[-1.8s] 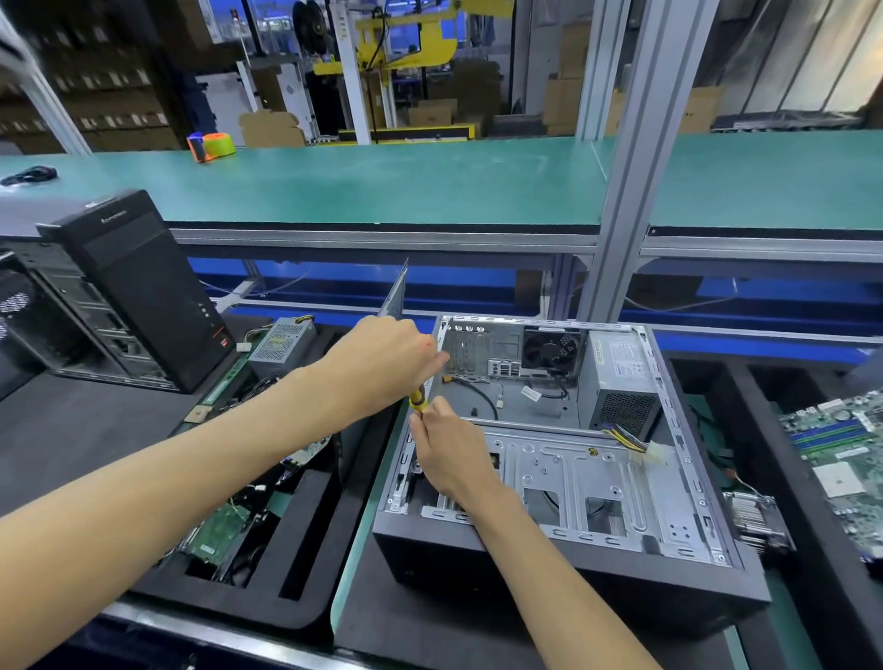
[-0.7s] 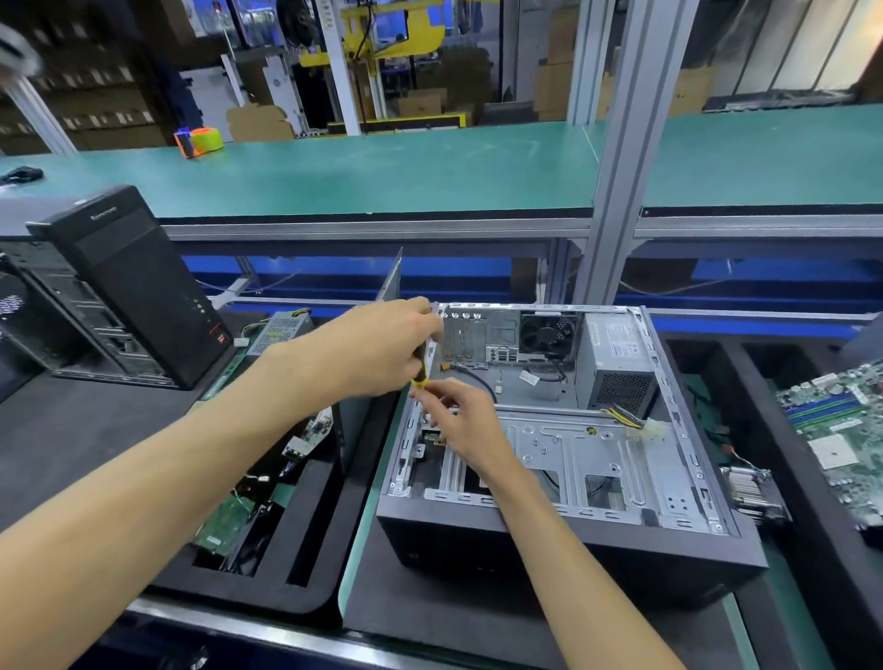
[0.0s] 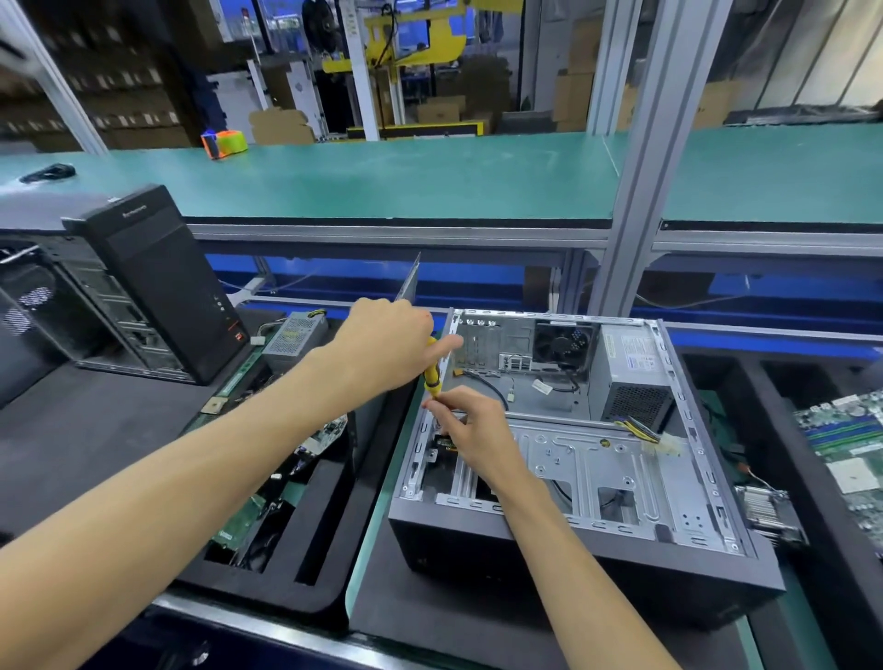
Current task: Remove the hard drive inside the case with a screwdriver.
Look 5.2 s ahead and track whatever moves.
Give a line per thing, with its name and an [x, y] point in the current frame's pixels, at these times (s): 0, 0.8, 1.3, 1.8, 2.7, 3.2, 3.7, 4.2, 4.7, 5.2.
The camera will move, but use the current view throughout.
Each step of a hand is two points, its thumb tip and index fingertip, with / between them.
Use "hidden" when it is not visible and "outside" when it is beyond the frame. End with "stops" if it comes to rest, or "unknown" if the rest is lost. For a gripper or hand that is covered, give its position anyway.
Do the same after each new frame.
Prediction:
left hand: [458, 335]/[401, 348] [433, 349]/[443, 344] [441, 353]/[436, 352] [445, 344]/[445, 340] [465, 340]/[418, 339] [439, 357]/[448, 348] [467, 352]/[444, 335] [463, 341]/[418, 344] [458, 358]/[436, 349] [448, 360]/[467, 350]

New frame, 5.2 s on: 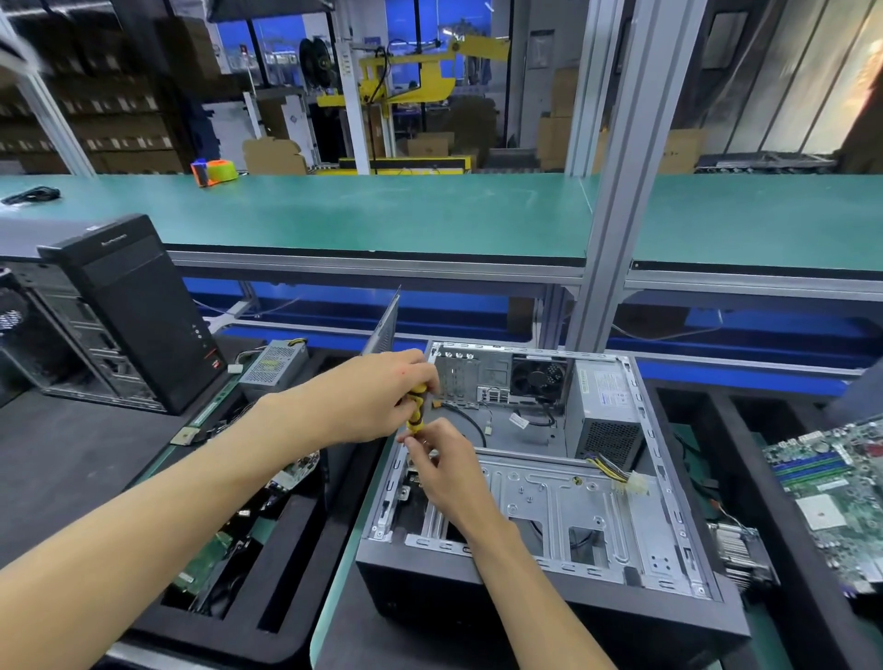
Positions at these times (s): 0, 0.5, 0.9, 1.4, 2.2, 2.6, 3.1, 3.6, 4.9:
yellow and black screwdriver: [415, 416] [414, 416] [403, 417] [442, 390] [461, 388] [435, 394] [413, 413] [410, 410] [405, 418]
left hand: [420, 398]/[439, 387] [421, 402]/[442, 385] [436, 372]/[378, 386] [381, 418]/[382, 424] [417, 452]/[416, 436] [377, 424]/[397, 426] [412, 400]/[441, 372] [409, 397]/[432, 382] [429, 387]/[385, 383]
right hand: [405, 437]/[396, 438] [406, 439]/[401, 439] [401, 439]/[398, 440] [425, 425]/[416, 425] [442, 423]/[434, 421] [423, 429]/[413, 430] [413, 435]/[402, 435] [410, 434]/[397, 434] [403, 438]/[394, 434]

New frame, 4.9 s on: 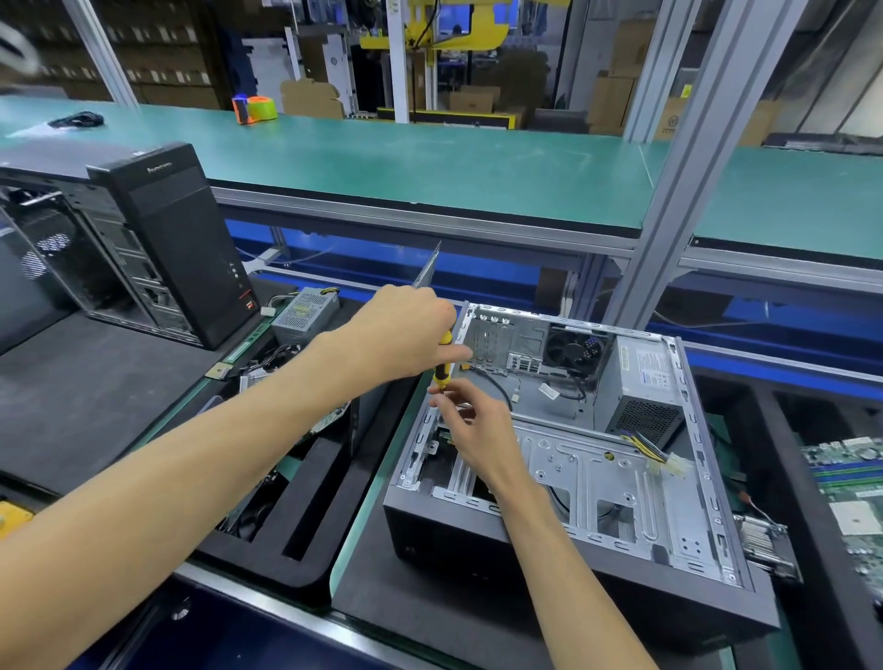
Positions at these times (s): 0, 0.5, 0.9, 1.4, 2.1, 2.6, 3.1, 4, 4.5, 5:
yellow and black screwdriver: [443, 373] [448, 376] [454, 369] [479, 355] [481, 356] [485, 352] [482, 355] [442, 384] [452, 373] [463, 369]
left hand: [472, 345]/[427, 336] [487, 328]/[430, 327] [478, 344]/[462, 326] [419, 342]/[403, 380] [415, 414]/[406, 432] [414, 416]/[405, 433] [413, 416]/[404, 433] [442, 355]/[468, 356] [467, 348]/[454, 344] [474, 353]/[486, 323]
right hand: [437, 393]/[429, 389] [435, 392]/[427, 394] [438, 392]/[427, 394] [453, 385]/[436, 394] [454, 388]/[442, 399] [459, 386]/[447, 403] [453, 388]/[442, 402] [428, 399]/[430, 411] [437, 392]/[432, 397] [443, 389]/[434, 396]

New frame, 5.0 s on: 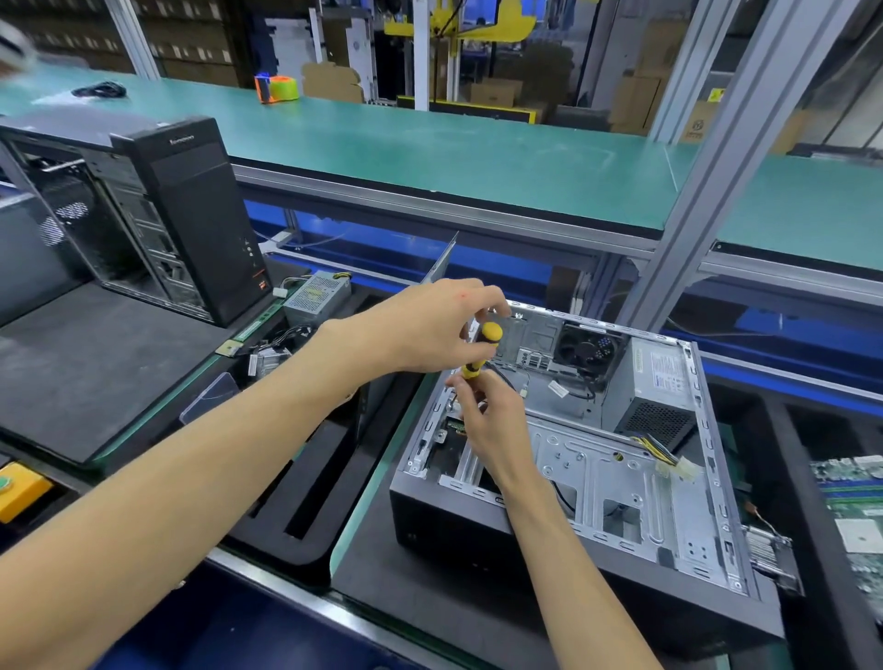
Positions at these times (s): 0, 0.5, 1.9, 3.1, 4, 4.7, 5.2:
yellow and black screwdriver: [477, 359] [518, 337] [711, 428] [710, 438] [827, 477] outside outside
left hand: [491, 343]/[505, 314] [427, 359]/[440, 367] [571, 442]/[560, 442] [573, 414]/[567, 425] [668, 432]/[661, 457] outside [864, 622]/[831, 645]
right hand: [455, 378]/[446, 385] [489, 359]/[474, 370] [655, 435]/[631, 450] [654, 446]/[629, 456] [745, 481]/[722, 493] outside outside

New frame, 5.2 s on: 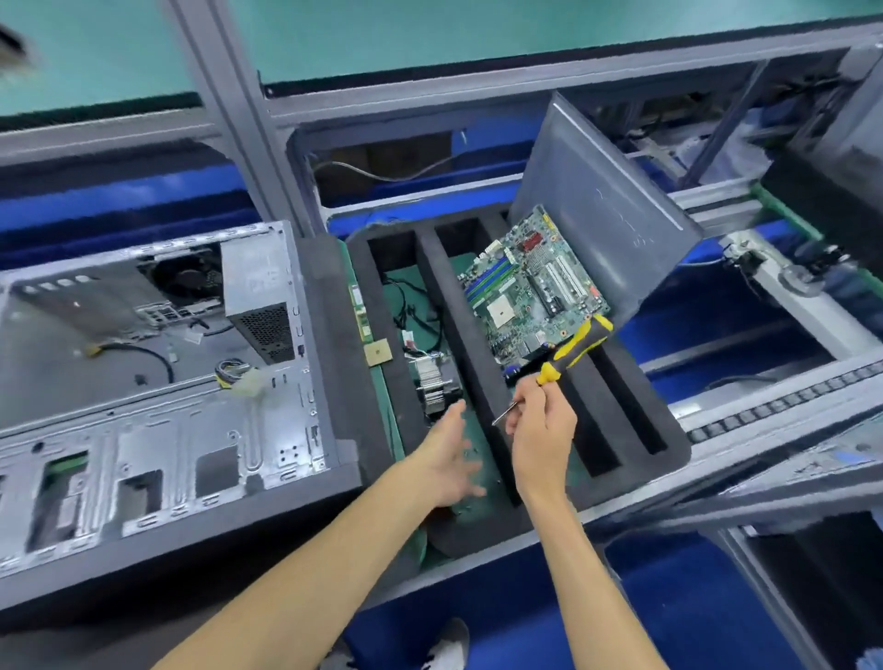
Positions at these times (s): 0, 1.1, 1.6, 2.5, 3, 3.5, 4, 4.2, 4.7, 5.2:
yellow and black screwdriver: [563, 358] [42, 408] [271, 431] [418, 521] [410, 509] stops
left hand: [466, 402]/[471, 423] outside/[22, 405] [308, 419]/[301, 448] [315, 416]/[328, 416] [81, 393]/[112, 375] [23, 432]/[46, 433] [77, 380]/[94, 389] [106, 383]/[81, 432] [97, 377]/[83, 422] [108, 391]/[94, 412]
right hand: [524, 382]/[512, 403] [79, 395]/[59, 377] [349, 365]/[334, 329] [406, 459]/[411, 454] [317, 331]/[314, 308] [54, 408]/[97, 418] [70, 343]/[110, 381] [69, 332]/[103, 366] [69, 337]/[105, 376] [67, 340]/[103, 377]

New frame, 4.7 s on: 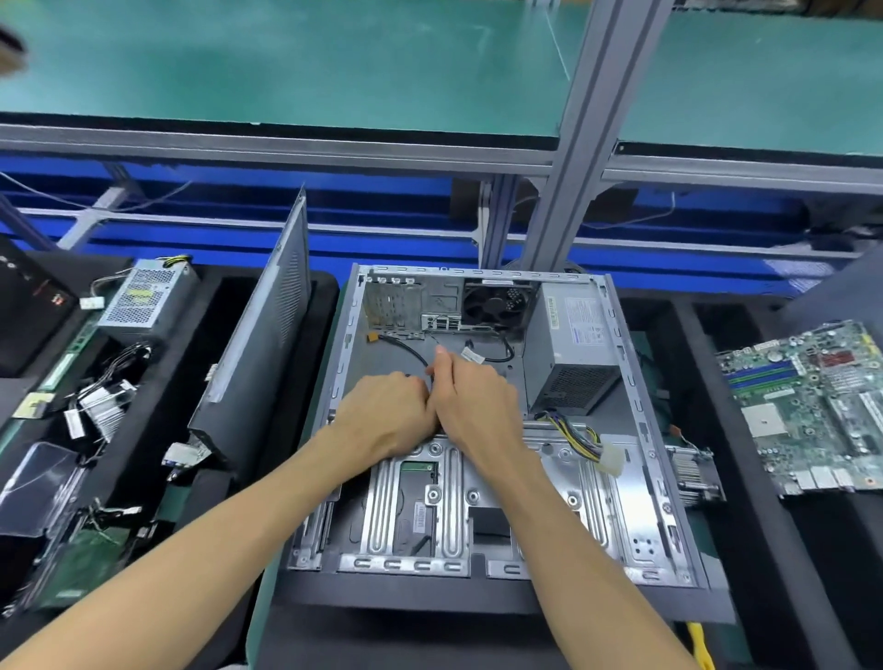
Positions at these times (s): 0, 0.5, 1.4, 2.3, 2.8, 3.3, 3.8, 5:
hard drive: [415, 495] [414, 497] [406, 502] [410, 502] [404, 490] [405, 490] [406, 477] [405, 389]
left hand: [433, 384]/[408, 420] [433, 398]/[419, 414] [445, 403]/[418, 408] [434, 376]/[442, 364] [438, 369]/[422, 386] [437, 369]/[414, 400] [431, 373]/[423, 381] [399, 336]/[407, 341]
right hand: [440, 347]/[434, 384] [439, 349]/[433, 384] [411, 513]/[424, 393] [413, 532]/[412, 374] [415, 507]/[406, 374] [398, 523]/[406, 377] [400, 487]/[416, 372] [421, 359]/[442, 390]

